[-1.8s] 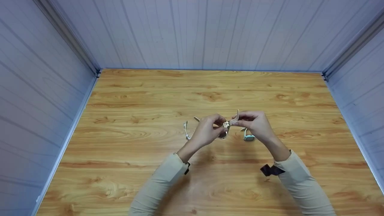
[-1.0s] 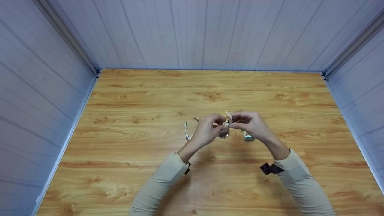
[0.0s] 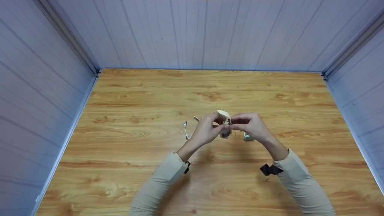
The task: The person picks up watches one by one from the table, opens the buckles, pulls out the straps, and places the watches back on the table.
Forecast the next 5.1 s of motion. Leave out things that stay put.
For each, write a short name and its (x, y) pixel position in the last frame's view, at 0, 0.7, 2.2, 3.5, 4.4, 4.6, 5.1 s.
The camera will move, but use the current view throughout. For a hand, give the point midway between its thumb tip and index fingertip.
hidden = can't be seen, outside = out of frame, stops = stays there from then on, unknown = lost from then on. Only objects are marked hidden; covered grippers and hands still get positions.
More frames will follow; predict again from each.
left hand: (226, 122) (225, 122) (223, 120) (221, 119) (218, 118) (218, 119) (212, 116)
right hand: (226, 122) (226, 122) (226, 122) (229, 123) (230, 122) (231, 122) (236, 120)

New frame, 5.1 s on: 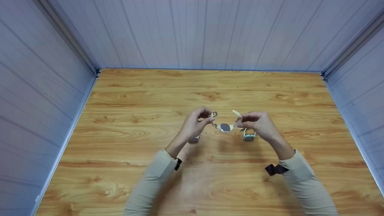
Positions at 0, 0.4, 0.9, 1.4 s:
right hand: (235, 120) (230, 121) (228, 120) (226, 121)

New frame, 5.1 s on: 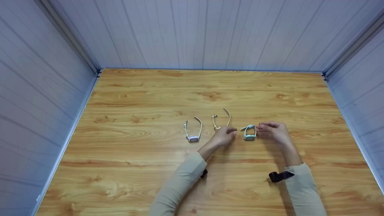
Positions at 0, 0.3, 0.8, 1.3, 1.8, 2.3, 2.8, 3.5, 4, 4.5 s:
mint green wristwatch: (250, 133) (250, 133) (250, 133) (250, 133) (250, 133) (249, 133) (249, 132) (239, 122) (230, 117) (227, 117)
left hand: (234, 130) (235, 130) (239, 130) (242, 133) (243, 132) (242, 134) (243, 134) (232, 123) (223, 119) (220, 118)
right hand: (257, 123) (257, 125) (257, 128) (255, 129) (255, 130) (254, 131) (253, 129) (245, 119) (238, 114) (233, 115)

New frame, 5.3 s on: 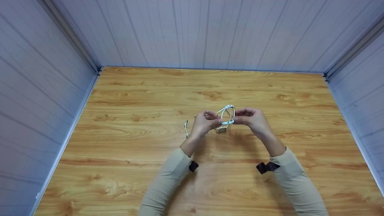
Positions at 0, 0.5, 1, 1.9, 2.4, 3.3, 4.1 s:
mint green wristwatch: (228, 116) (227, 118) (227, 121) (226, 121) (225, 123) stops
left hand: (218, 117) (221, 118) (222, 121) (221, 120) (223, 120) (225, 120) (226, 121)

